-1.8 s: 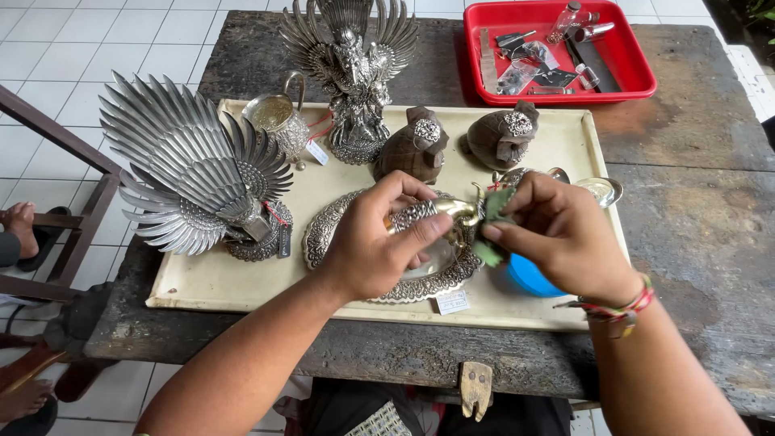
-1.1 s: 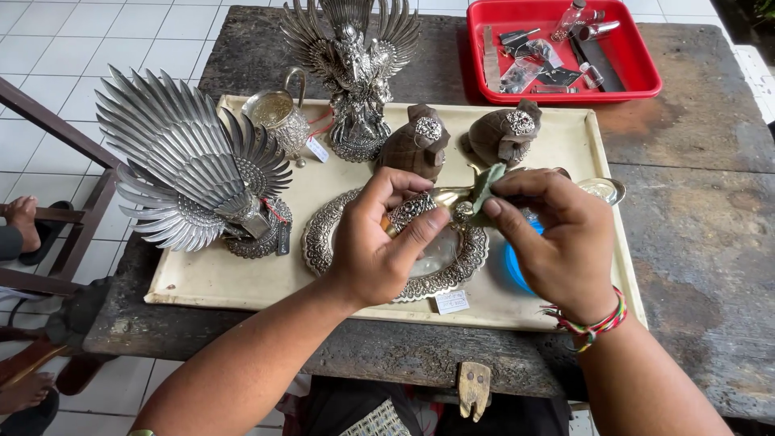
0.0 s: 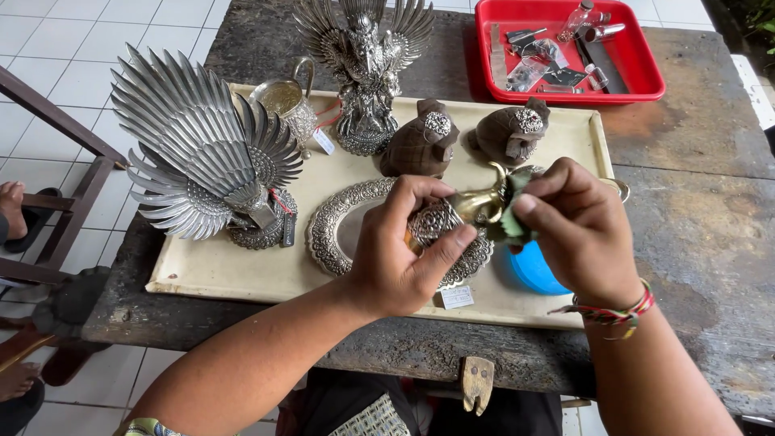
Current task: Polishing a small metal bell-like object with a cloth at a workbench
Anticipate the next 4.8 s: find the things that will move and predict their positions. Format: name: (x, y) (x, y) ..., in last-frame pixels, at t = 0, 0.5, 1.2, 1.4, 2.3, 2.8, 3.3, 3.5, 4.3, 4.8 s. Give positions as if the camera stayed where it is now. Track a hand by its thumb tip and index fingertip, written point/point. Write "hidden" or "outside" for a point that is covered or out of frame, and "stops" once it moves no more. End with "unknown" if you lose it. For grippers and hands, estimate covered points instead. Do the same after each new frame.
brass and silver bull figurine: (454, 216) (455, 213) (449, 200) (448, 198) (451, 204) (462, 220) (461, 222) (451, 206) (451, 210) (460, 228)
green polishing cloth: (513, 211) (515, 195) (495, 194) (498, 194) (504, 206) (516, 223) (520, 221) (505, 206) (503, 224) (517, 231)
left hand: (467, 232)/(449, 196) (467, 231)/(450, 193) (447, 196)/(440, 184) (456, 205)/(440, 183) (450, 208)/(444, 188) (466, 232)/(456, 194) (470, 236)/(456, 196) (458, 210)/(451, 192) (452, 208)/(448, 193) (472, 248)/(463, 203)
right hand: (521, 202)/(534, 205) (507, 212)/(529, 208) (487, 206)/(509, 192) (505, 197)/(505, 190) (507, 213)/(522, 202) (523, 209)/(529, 204) (528, 218)/(538, 215) (510, 209)/(524, 204) (518, 214)/(527, 214) (540, 204)/(537, 212)

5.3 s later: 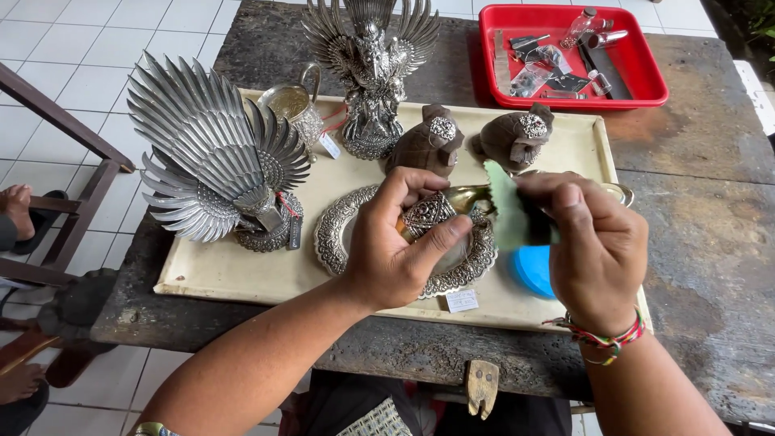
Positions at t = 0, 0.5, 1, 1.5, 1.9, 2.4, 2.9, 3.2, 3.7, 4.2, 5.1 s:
brass and silver bull figurine: (447, 207) (445, 205) (449, 214) (465, 248) (451, 214) (459, 237) (453, 235) (450, 228) (448, 220) (459, 233) (455, 241)
green polishing cloth: (511, 208) (489, 206) (502, 212) (534, 242) (502, 219) (516, 229) (514, 227) (519, 230) (495, 218) (524, 221) (519, 229)
left hand: (462, 222)/(444, 186) (457, 211)/(447, 198) (462, 231)/(451, 198) (482, 278)/(463, 234) (459, 223)/(450, 204) (474, 263)/(455, 221) (467, 256)/(461, 217) (467, 245)/(457, 206) (457, 215)/(449, 207) (472, 258)/(458, 214) (475, 268)/(450, 217)
right hand: (567, 187)/(528, 188) (508, 209)/(517, 199) (521, 218)/(539, 217) (545, 226)/(562, 233) (517, 231)/(536, 223) (532, 215)/(541, 217) (528, 219)/(537, 227) (533, 224)/(538, 234) (507, 231)/(520, 226) (547, 211)/(554, 226) (534, 222)/(561, 227)

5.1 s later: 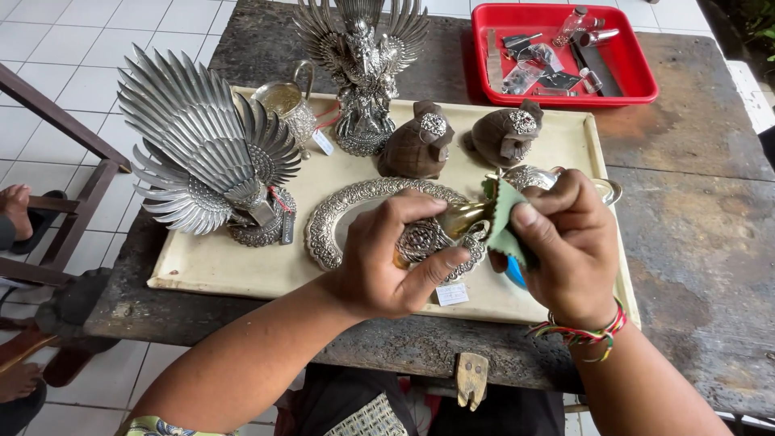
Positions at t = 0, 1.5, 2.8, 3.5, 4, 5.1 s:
brass and silver bull figurine: (442, 230) (443, 219) (426, 218) (411, 229) (417, 231) (438, 210)
green polishing cloth: (505, 219) (509, 197) (460, 216) (438, 232) (448, 241) (431, 200)
left hand: (461, 256)/(437, 207) (456, 239)/(437, 197) (457, 249)/(439, 194) (422, 246)/(415, 212) (431, 238)/(425, 223) (438, 220)/(417, 173)
right hand: (519, 212)/(545, 216) (532, 185)/(515, 190) (476, 227)/(476, 195) (444, 245)/(441, 214) (430, 266)/(442, 227) (446, 245)/(460, 176)

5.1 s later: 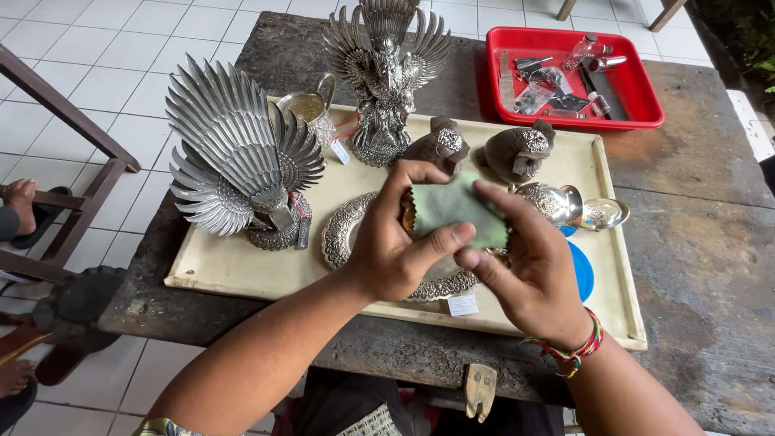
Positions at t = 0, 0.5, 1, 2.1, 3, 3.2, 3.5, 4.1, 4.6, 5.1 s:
brass and silver bull figurine: (460, 222) (513, 211) (522, 204) (541, 234) (529, 243) (546, 239) (527, 241) (530, 239) (528, 238) (526, 232)
green polishing cloth: (454, 212) (464, 208) (478, 213) (515, 243) (486, 250) (489, 251) (481, 249) (487, 248) (484, 249) (491, 243)
left hand: (463, 231)/(442, 186) (460, 238)/(453, 209) (475, 233)/(472, 189) (500, 256)/(511, 202) (515, 267)/(505, 216) (512, 270)/(508, 222) (512, 265)/(505, 216) (509, 269)/(507, 214) (520, 268)/(517, 211) (523, 256)/(521, 197)
right hand: (466, 256)/(481, 190) (506, 227)/(503, 194) (514, 217)/(510, 183) (548, 216)/(539, 234) (548, 212)/(531, 230) (588, 201)/(556, 212) (548, 207)/(533, 224) (556, 200)/(538, 215) (551, 202)/(526, 222) (549, 195)/(523, 225)

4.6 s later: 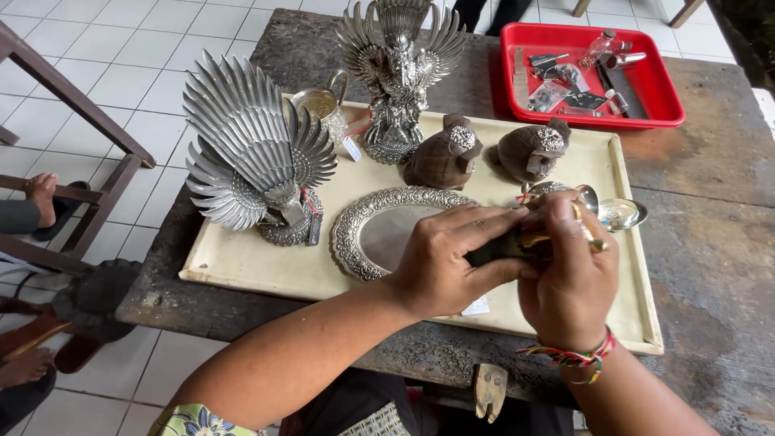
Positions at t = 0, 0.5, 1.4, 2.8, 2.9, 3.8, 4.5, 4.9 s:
brass and silver bull figurine: (539, 239) (537, 233) (530, 228) (527, 217) (533, 210) (527, 219) (543, 215) (530, 216)
green polishing cloth: (494, 249) (501, 243) (491, 241) (491, 212) (479, 214) (497, 216) (514, 219) (497, 222)
left hand: (531, 270)/(528, 211) (534, 257)/(533, 197) (517, 256)/(515, 210) (493, 247)/(495, 187) (483, 235)/(486, 188) (490, 236)/(501, 197) (479, 235)/(502, 195) (489, 244)/(493, 192)
right hand: (563, 202)/(537, 223) (562, 195)/(535, 226) (557, 194)/(536, 208) (505, 231)/(517, 213) (540, 228)/(546, 187) (516, 241)/(527, 218) (528, 234)/(540, 205) (526, 231)/(534, 202)

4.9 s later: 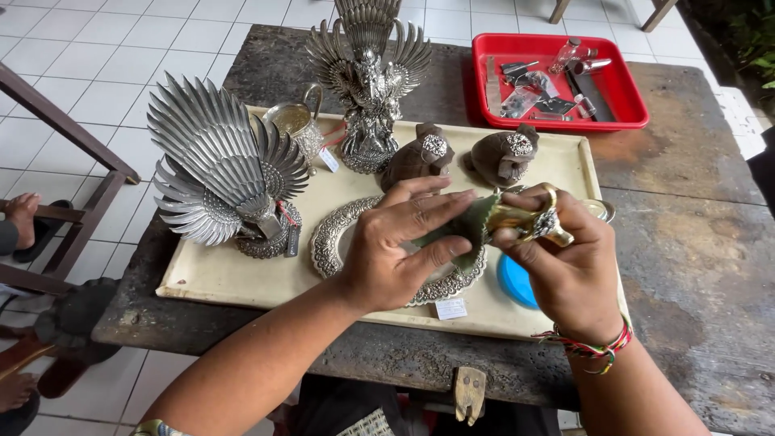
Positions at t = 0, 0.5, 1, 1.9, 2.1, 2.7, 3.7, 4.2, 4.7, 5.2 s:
brass and silver bull figurine: (503, 219) (504, 234) (510, 232) (520, 221) (511, 237) (519, 214) (516, 219) (548, 201) (515, 191) (482, 230)
green polishing cloth: (470, 226) (472, 229) (479, 230) (479, 226) (482, 234) (473, 224) (474, 223) (469, 235) (470, 161) (449, 178)
left hand: (463, 248)/(464, 197) (464, 251)/(472, 201) (465, 252)/(473, 205) (468, 249)/(472, 202) (470, 255)/(481, 209) (471, 243)/(474, 193) (470, 251)/(476, 198) (465, 252)/(480, 220) (449, 208)/(459, 196) (437, 205)/(435, 184)
right hand: (500, 234)/(507, 205) (481, 248)/(497, 238) (489, 250)/(502, 232) (520, 245)/(533, 204) (484, 256)/(495, 246) (515, 238)/(531, 199) (522, 241)/(535, 208) (573, 224)/(592, 180) (534, 202)/(548, 178) (460, 243)/(496, 212)

